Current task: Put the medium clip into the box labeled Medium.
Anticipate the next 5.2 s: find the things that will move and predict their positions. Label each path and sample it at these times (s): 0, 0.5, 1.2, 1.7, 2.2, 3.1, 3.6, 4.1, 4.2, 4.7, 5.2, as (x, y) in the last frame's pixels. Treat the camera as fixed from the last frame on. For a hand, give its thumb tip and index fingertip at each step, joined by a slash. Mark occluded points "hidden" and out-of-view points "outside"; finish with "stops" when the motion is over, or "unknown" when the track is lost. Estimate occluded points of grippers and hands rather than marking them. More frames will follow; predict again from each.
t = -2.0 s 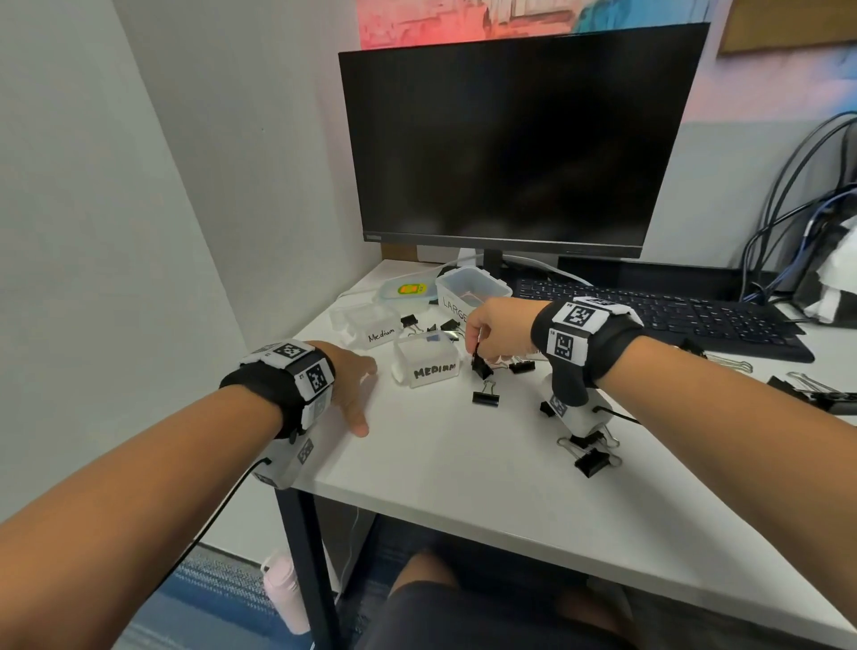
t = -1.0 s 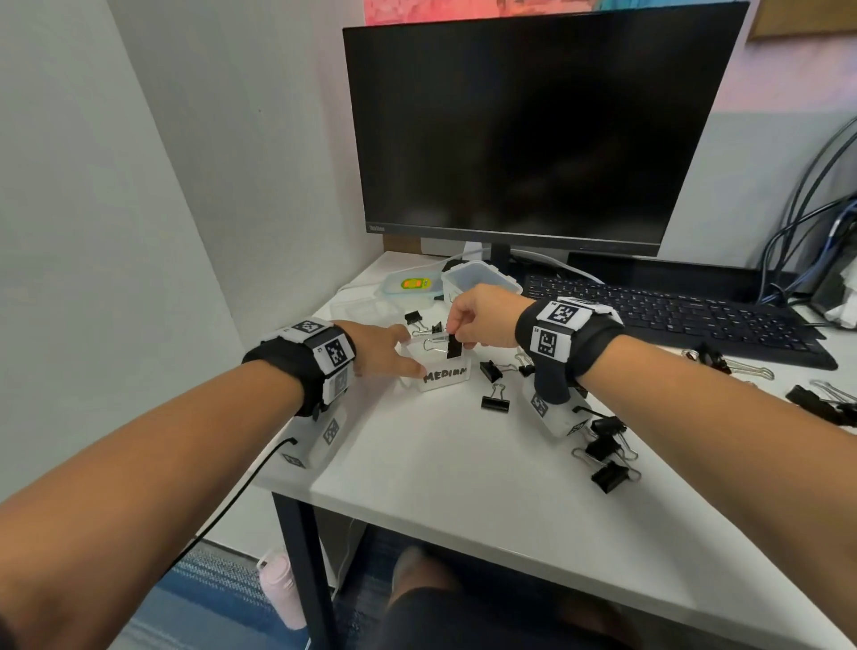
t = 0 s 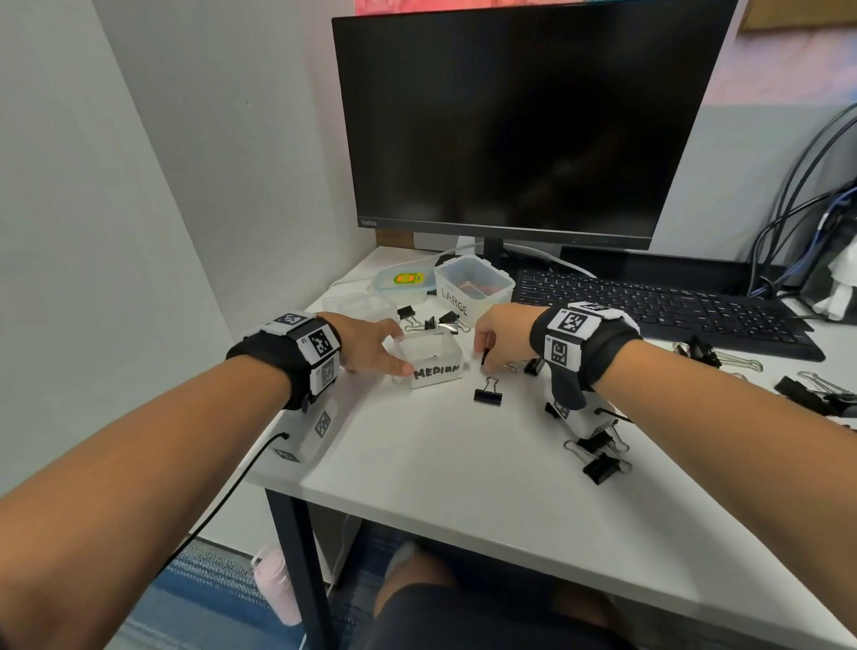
black binder clip: (483, 357) (449, 332) (440, 356) (443, 358) (432, 359) stops
black binder clip: (487, 397) (487, 397) (487, 397) (487, 397) (487, 397) (487, 397) (487, 397) (480, 395) (485, 400) (488, 396) (492, 342)
left hand: (424, 376)/(403, 343) (411, 344)/(397, 348) (411, 340)/(390, 359) (405, 339)/(389, 354) (406, 343)/(396, 350) (404, 336)/(394, 349) (406, 338)/(399, 354) (411, 340)/(398, 359) (408, 340)/(398, 359) (397, 343)/(394, 356) (405, 340)/(393, 356)
right hand: (485, 367)/(479, 352) (452, 338)/(441, 329) (463, 347)/(452, 345) (457, 334)/(456, 330) (451, 337)/(458, 335) (456, 346)/(442, 344) (458, 336)/(451, 337) (484, 405)/(482, 390) (491, 407)/(482, 392) (501, 403)/(491, 391) (499, 351)/(504, 346)

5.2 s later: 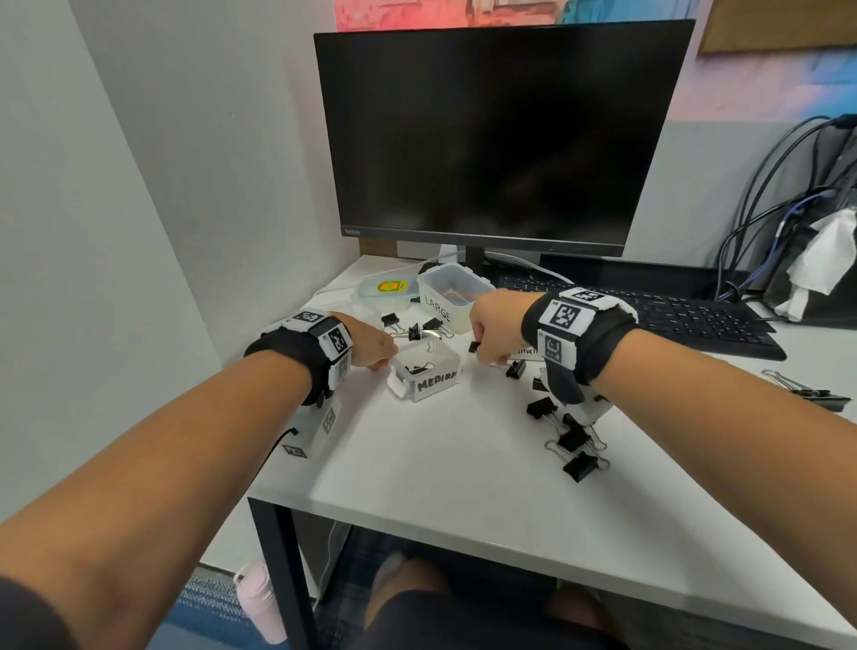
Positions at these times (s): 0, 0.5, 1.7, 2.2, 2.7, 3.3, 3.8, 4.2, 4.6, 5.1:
clear box labeled MEDIUM in capitals: (426, 371) (426, 371) (426, 371) (426, 371) (426, 371) (426, 371) (459, 379) (473, 387) stops
black binder clip: (474, 347) (433, 348) hidden hidden hidden hidden hidden hidden hidden hidden
black binder clip: (516, 369) (516, 369) (504, 376) (503, 369) (441, 350) (450, 365) hidden hidden hidden hidden
right hand: (481, 355)/(486, 350) (444, 349)/(433, 342) (512, 379)/(511, 365) (511, 370)/(504, 358) (448, 351)/(430, 344) (458, 349)/(443, 352) (501, 355)/(479, 357) (556, 404)/(535, 390) (544, 414)/(536, 396) (553, 409)/(544, 396)

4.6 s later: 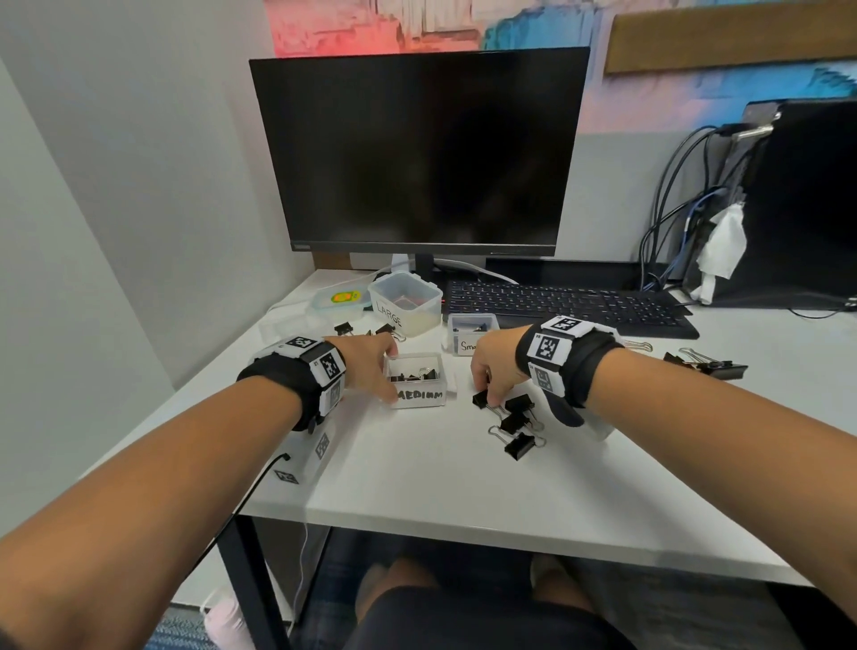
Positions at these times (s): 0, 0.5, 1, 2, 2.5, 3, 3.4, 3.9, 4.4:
clear box labeled MEDIUM in capitals: (418, 382) (418, 382) (419, 384) (425, 386) (439, 383) stops
black binder clip: (481, 398) (484, 393) (432, 342) hidden hidden hidden hidden hidden hidden
black binder clip: (489, 377) (489, 377) (489, 377) (489, 377) (490, 376) (491, 380) (496, 383) (449, 355) hidden
left hand: (397, 401)/(392, 359) (396, 402)/(392, 362) (399, 404)/(393, 362) (408, 402)/(399, 365) (423, 405)/(409, 364) (423, 401)/(411, 361) stops
right hand: (487, 403)/(481, 388) (496, 398)/(488, 387) (435, 325)/(426, 325) (439, 351)/(424, 360) (509, 367)/(497, 370) (503, 384)/(484, 369) (507, 386)/(495, 377) (460, 359)/(441, 355) (452, 358)/(440, 372)

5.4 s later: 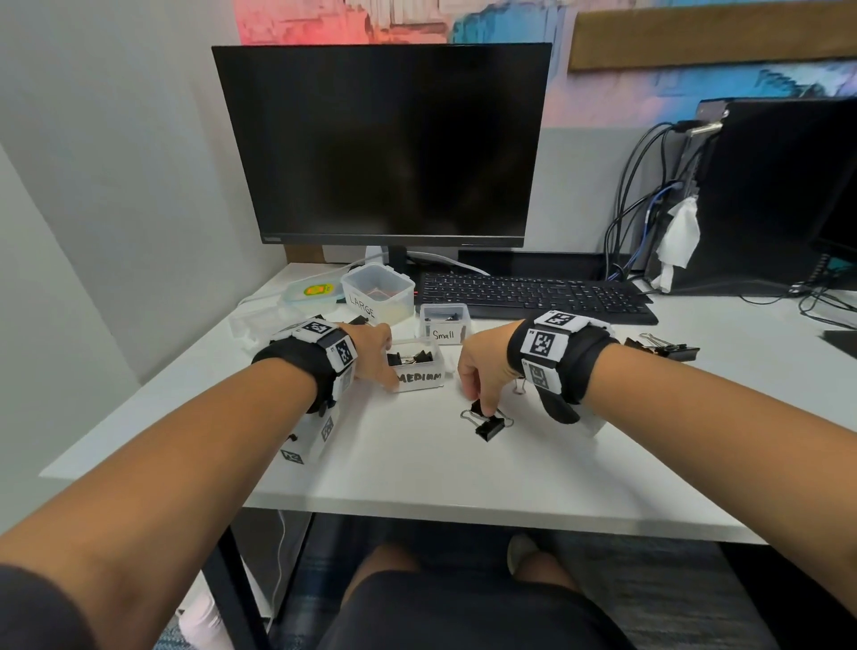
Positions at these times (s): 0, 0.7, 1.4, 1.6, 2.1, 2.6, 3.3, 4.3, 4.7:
clear box labeled MEDIUM in capitals: (418, 367) (417, 368) (413, 372) (413, 373) (416, 372) (415, 372) (421, 370) (452, 377) (457, 376)
black binder clip: (481, 407) (467, 380) (401, 348) (399, 351) (412, 360) (418, 358) (422, 357) hidden hidden
left hand: (399, 388)/(383, 349) (399, 388)/(384, 350) (393, 387)/(378, 356) (393, 387)/(377, 356) (395, 389)/(376, 359) (395, 390)/(376, 358) (404, 387)/(390, 347) (446, 378)/(428, 341) (445, 378)/(433, 343)
right hand: (486, 413)/(475, 396) (468, 384)/(463, 370) (405, 357)/(393, 332) (402, 359)/(391, 332) (418, 351)/(406, 354) (420, 343)/(410, 347) (432, 338)/(408, 350) (487, 387)/(477, 380) (507, 428)/(487, 413)

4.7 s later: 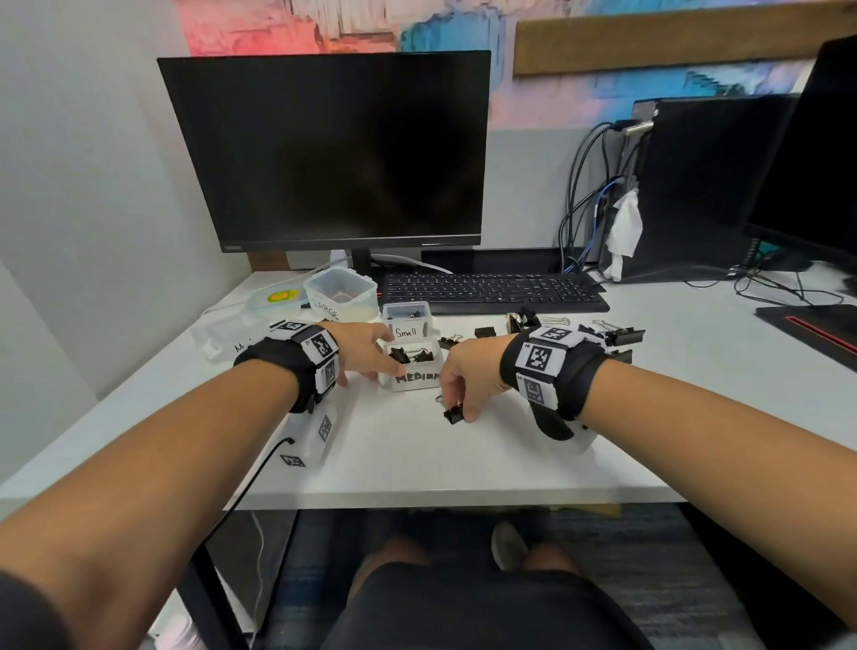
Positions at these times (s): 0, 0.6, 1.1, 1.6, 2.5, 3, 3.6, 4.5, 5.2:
clear box labeled Medium in thin writing: (225, 334) (225, 334) (225, 334) (225, 334) (225, 334) (225, 334) (246, 337) (242, 339) (241, 345)
black binder clip: (454, 414) (426, 348) (411, 351) (409, 355) (406, 352) hidden hidden hidden hidden
black binder clip: hidden hidden hidden hidden hidden hidden (298, 331) hidden (301, 353)
left hand: (405, 372)/(394, 340) (403, 371)/(392, 339) (401, 371)/(393, 339) (400, 371)/(393, 340) (404, 371)/(397, 339) (362, 368)/(359, 341) (247, 355)/(232, 324) (226, 341)/(221, 350) (227, 353)/(220, 358)
right hand: (465, 415)/(447, 402) (435, 332)/(434, 334) (421, 350)/(409, 345) (415, 353)/(416, 352) (412, 355)/(419, 354) (401, 325)/(396, 334) (318, 314)/(322, 317) (300, 331)/(300, 332) (301, 341)/(309, 340)

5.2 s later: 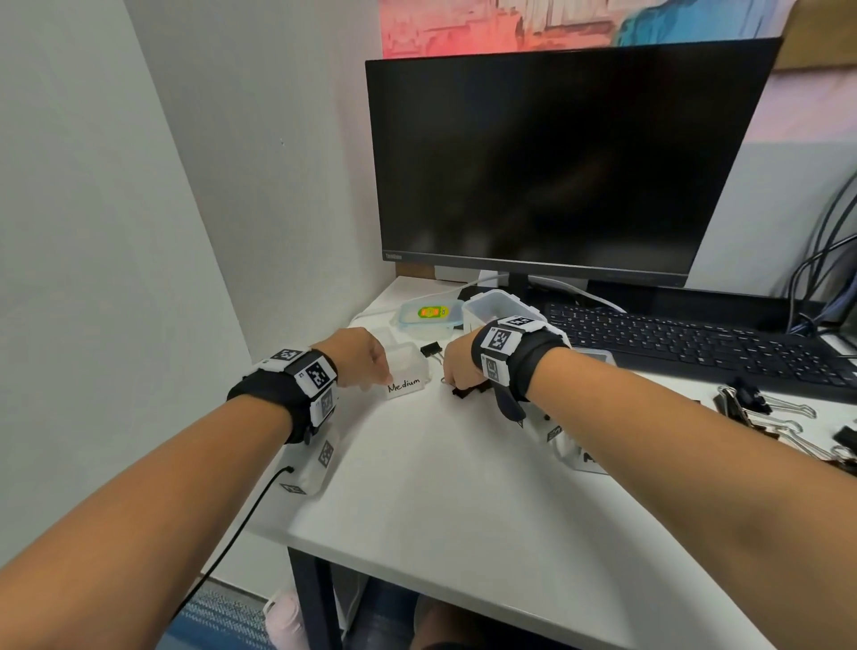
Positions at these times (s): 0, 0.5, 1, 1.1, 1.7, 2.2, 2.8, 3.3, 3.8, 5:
clear box labeled Medium in thin writing: (402, 371) (402, 384) (401, 385) (401, 385) (400, 384) (411, 385) (417, 407) (434, 417) (439, 425) (445, 422)
black binder clip: (430, 350) (430, 350) (430, 349) (429, 349) (442, 375) (452, 388) (467, 371) (432, 376) (439, 402) (445, 412)
black binder clip: (462, 391) (473, 414) stops
left hand: (390, 381)/(383, 385) (393, 413)/(365, 360) (362, 450)/(347, 405) (359, 449)/(347, 405) (409, 425)/(360, 404) (413, 399)/(382, 371) (392, 421)/(386, 396) (423, 439)/(398, 412) (423, 445)/(408, 418) (428, 437)/(415, 411)
right hand: (460, 375)/(464, 372) (467, 381)/(465, 384) (447, 351)/(450, 345) (445, 353)/(447, 346) (459, 382)/(466, 374) (462, 392)/(454, 378) (461, 373)/(456, 365) (430, 392)/(423, 374) (445, 414)/(425, 396) (458, 385)/(435, 395)

